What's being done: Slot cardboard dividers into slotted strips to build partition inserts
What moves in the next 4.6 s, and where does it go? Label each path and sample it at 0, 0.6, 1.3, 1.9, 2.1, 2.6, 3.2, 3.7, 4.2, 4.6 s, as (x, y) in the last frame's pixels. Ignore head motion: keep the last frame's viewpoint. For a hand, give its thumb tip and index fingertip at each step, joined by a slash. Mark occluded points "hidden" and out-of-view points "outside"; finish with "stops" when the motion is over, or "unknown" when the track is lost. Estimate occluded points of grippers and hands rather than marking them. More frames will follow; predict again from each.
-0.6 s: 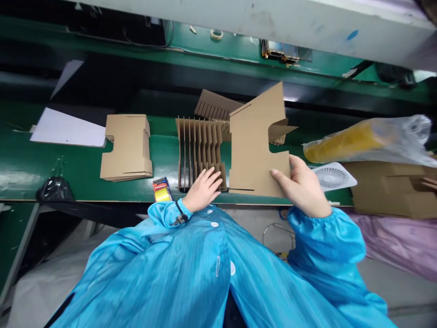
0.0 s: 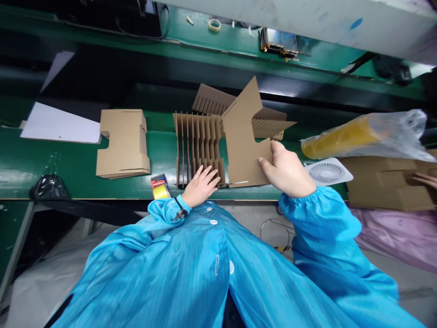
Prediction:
notched cardboard divider: (242, 137) (233, 142) (228, 143) (225, 147) (224, 148) (221, 149) (221, 152) (221, 152) hidden hidden
notched cardboard divider: (122, 142) (122, 142) (122, 142) (122, 142) (122, 142) (122, 142) (124, 144) (112, 136) (236, 125) (252, 138)
left hand: (217, 188)/(219, 179) (216, 187)/(219, 179) (215, 186)/(221, 181) (214, 187)/(221, 182) (215, 187)/(221, 182) (216, 188)/(222, 181) (107, 160)/(92, 167) (95, 159)/(89, 160) (231, 199)/(233, 192) (220, 189)/(222, 179)
right hand: (260, 159)/(262, 146) (245, 160)/(245, 150) (236, 171)/(237, 156) (230, 172)/(233, 159) (224, 161)/(230, 150) (220, 154)/(219, 139) (226, 151)/(225, 137) (224, 160)/(219, 151) (251, 161)/(249, 158) (269, 157)/(271, 152)

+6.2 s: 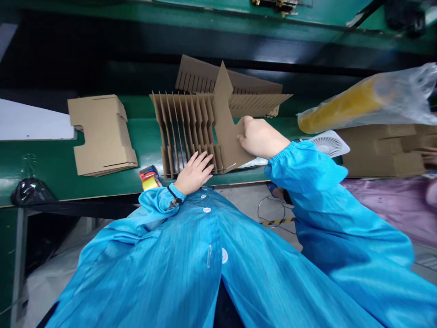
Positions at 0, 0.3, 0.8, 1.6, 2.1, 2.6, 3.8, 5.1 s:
notched cardboard divider: (226, 121) (226, 122) (217, 131) (216, 134) (216, 134) (216, 134) hidden hidden
notched cardboard divider: (100, 135) (100, 135) (100, 135) (100, 135) (106, 138) (130, 115) (235, 118) (226, 125)
left hand: (211, 175)/(213, 167) (211, 175)/(213, 167) (210, 174)/(212, 167) (196, 167)/(199, 156) (98, 168)/(83, 171) (140, 166)/(141, 154) (219, 174)/(221, 162) (217, 172)/(221, 162)
right hand: (239, 138)/(239, 130) (240, 139)/(241, 130) (223, 152)/(226, 149) (222, 128)/(222, 110) (233, 150)/(229, 144) (203, 159)/(191, 148) (259, 139)/(257, 127) (240, 155)/(242, 141)

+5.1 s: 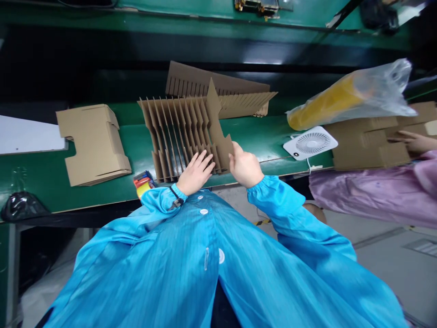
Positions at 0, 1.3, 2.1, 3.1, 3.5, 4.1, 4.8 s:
notched cardboard divider: (216, 128) (214, 129) (215, 136) (211, 137) (211, 137) (211, 137) hidden
notched cardboard divider: (92, 144) (92, 144) (92, 144) (92, 144) (92, 144) (93, 148) (198, 111)
cardboard partition assembly: (180, 138) (181, 137) (184, 138) (180, 140) (183, 139) (187, 143) (187, 143)
left hand: (211, 173)/(214, 164) (211, 173)/(214, 164) (209, 174)/(214, 165) (208, 174)/(212, 166) (205, 177)/(209, 165) (91, 175)/(76, 183) (201, 170)/(212, 157)
right hand: (231, 156)/(233, 142) (226, 161)/(228, 147) (213, 125)/(207, 110) (214, 151)/(210, 134) (217, 148)/(214, 137) (222, 162)/(218, 155) (203, 172)/(187, 146)

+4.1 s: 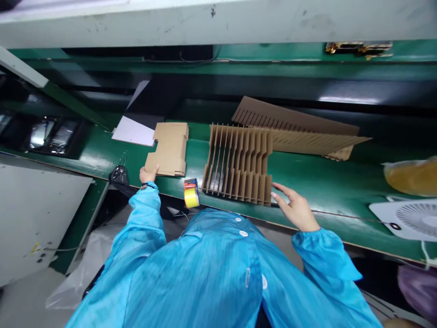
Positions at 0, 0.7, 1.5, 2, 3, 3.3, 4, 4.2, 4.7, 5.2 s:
notched cardboard divider: (168, 149) (273, 142) (308, 155) (296, 154) (283, 156) (283, 158) (276, 164) (276, 163) (277, 165) (273, 166)
left hand: (160, 166)/(151, 169) (254, 194)/(270, 185) (259, 205)/(265, 195) (259, 202)/(265, 194) (258, 201)/(265, 194) (258, 200)/(265, 194) (258, 200)/(264, 194) (258, 200)/(264, 194) (249, 191)/(255, 181) (162, 168)/(152, 167)
right hand: (272, 194)/(270, 186) (259, 196)/(247, 168) (331, 189)/(331, 175) (307, 185)/(313, 173) (285, 191)/(290, 179) (283, 194)/(291, 179) (276, 168)/(286, 145) (274, 163)/(285, 145) (274, 162)/(278, 147) (277, 164)/(288, 150)

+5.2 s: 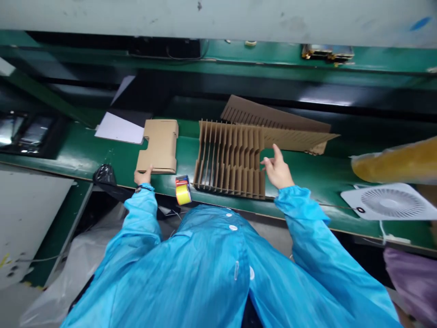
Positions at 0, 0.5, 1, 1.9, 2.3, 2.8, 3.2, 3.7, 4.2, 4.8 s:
notched cardboard divider: (159, 145) (156, 145) (159, 137) (335, 145) (300, 144) (293, 145) (284, 149) (282, 149) (272, 152) (265, 160)
cardboard partition assembly: (230, 159) (230, 159) (230, 159) (218, 156) (223, 157) (224, 157) (224, 156) (226, 155) (227, 155) (232, 155)
left hand: (151, 166)/(140, 167) (142, 165)/(134, 163) (144, 154)/(137, 147) (249, 198)/(257, 188) (247, 196)/(256, 189) (247, 195)/(257, 189) (247, 195)/(257, 189) (247, 195)/(257, 189) (247, 195)/(257, 189) (249, 199)/(259, 190)
right hand: (262, 158)/(272, 145) (271, 166)/(279, 152) (249, 176)/(247, 161) (349, 196)/(356, 182) (327, 177)/(336, 162) (317, 177)/(327, 160) (304, 179)/(311, 163) (299, 175)/(306, 158) (277, 184)/(285, 165) (270, 180)/(269, 169)

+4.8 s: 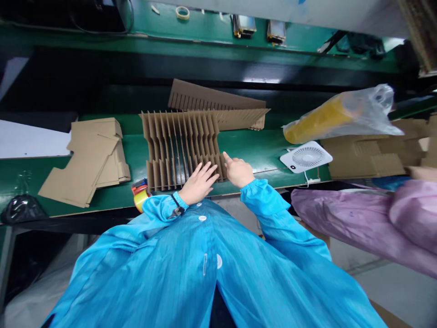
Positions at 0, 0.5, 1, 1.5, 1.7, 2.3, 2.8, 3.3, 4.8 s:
notched cardboard divider: (82, 169) (83, 175) (101, 162) (101, 160) (100, 162) (134, 152) (227, 126) (262, 136) (227, 139)
cardboard partition assembly: (182, 149) (173, 156) (173, 156) (173, 156) (173, 156) (173, 156) (173, 156) (180, 152) (183, 150)
left hand: (212, 187)/(219, 176) (73, 190)/(31, 201) (73, 184)/(63, 189) (78, 179)/(57, 181) (73, 180)/(54, 184) unknown
right hand: (225, 164)/(224, 153) (227, 169)/(224, 159) (222, 170)/(219, 163) (222, 174)/(219, 166) (221, 174)/(219, 167) (211, 179)/(205, 173) (230, 171)/(220, 158) (290, 164)/(288, 152) (239, 163)/(240, 151)

